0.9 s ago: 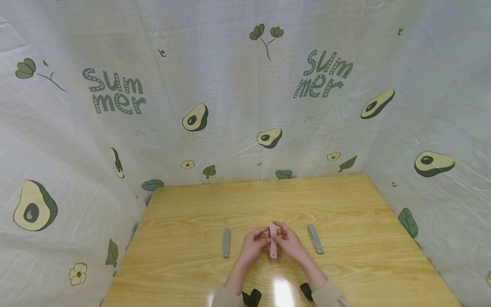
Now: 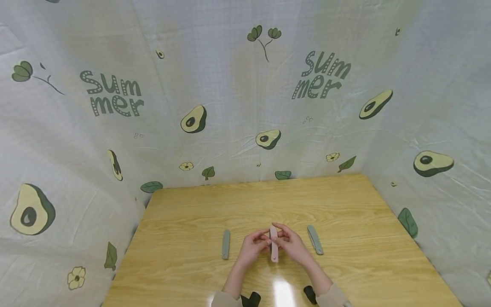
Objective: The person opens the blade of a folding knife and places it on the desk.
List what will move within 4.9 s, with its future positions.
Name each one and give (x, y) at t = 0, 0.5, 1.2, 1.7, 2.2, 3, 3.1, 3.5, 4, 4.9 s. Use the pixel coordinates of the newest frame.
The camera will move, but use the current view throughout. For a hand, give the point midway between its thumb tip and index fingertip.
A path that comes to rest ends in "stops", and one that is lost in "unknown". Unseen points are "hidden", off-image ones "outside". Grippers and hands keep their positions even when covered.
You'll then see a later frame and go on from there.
left hand: (272, 239) (272, 238) (271, 238) (271, 238) (269, 236) (266, 235) (266, 235) (265, 234) (263, 233) (260, 231)
right hand: (274, 234) (275, 234) (277, 233) (276, 233) (278, 232) (281, 231) (281, 231) (283, 230) (284, 229) (286, 228)

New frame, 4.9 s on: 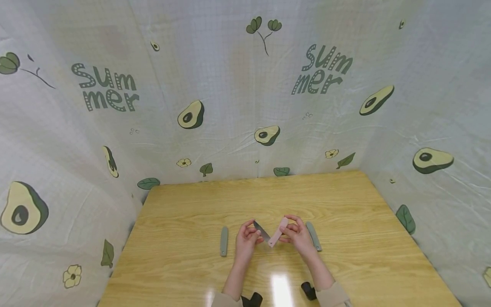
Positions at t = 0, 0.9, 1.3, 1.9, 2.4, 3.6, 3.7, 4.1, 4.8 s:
pink folding knife: (274, 239) (272, 237) (271, 235) (271, 233) (269, 230) (270, 226) stops
left hand: (259, 229) (255, 228) (253, 229) (251, 230) stops

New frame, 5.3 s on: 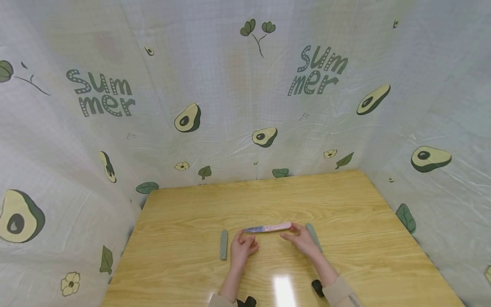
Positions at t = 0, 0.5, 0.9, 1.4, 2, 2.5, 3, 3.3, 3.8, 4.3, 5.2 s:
gray-green folding knife: (223, 245) (223, 245) (223, 245) (223, 245) (223, 245) (223, 245) (223, 245) (224, 245) (224, 245) (229, 245) (255, 241)
left hand: (249, 237) (249, 239) (248, 238) (240, 238) (211, 241) (211, 242) (215, 242) (217, 241) (219, 242) (224, 240) (251, 234)
right hand: (290, 233) (289, 235) (289, 235) (284, 236) (241, 243) (231, 240) (229, 239) (230, 238) (231, 238) (231, 234) (253, 229)

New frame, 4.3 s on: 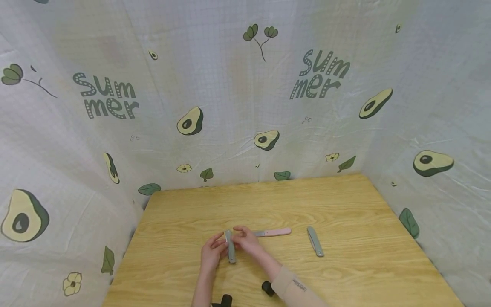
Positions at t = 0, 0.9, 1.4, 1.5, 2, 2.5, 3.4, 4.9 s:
gray-green folding knife: (230, 247) (256, 244) (262, 244) (262, 244) (264, 243) (264, 243) stops
left hand: (225, 242) (252, 237) (258, 237) (259, 237) (261, 236) (261, 235) (259, 236) (253, 235)
right hand: (233, 236) (254, 232) (261, 232) (262, 232) (264, 231) (265, 231) (268, 232) (276, 231)

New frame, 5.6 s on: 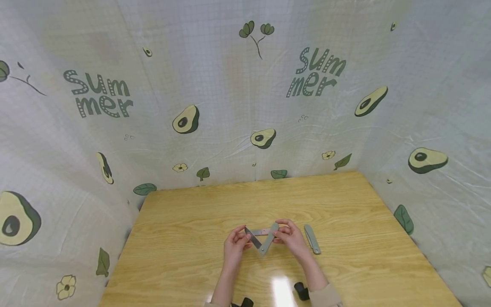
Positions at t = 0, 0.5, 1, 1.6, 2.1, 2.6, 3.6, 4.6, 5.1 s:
gray-green folding knife: (264, 246) (263, 246) (263, 243) (262, 240) (261, 235) (260, 233) (258, 232) (264, 242) (267, 249)
left hand: (248, 234) (246, 234) (244, 234) (241, 234) (239, 234) (239, 235) (235, 237) (238, 250) (242, 259)
right hand: (276, 230) (278, 230) (279, 227) (280, 226) (282, 227) (284, 227) (285, 229) (290, 244) (294, 252)

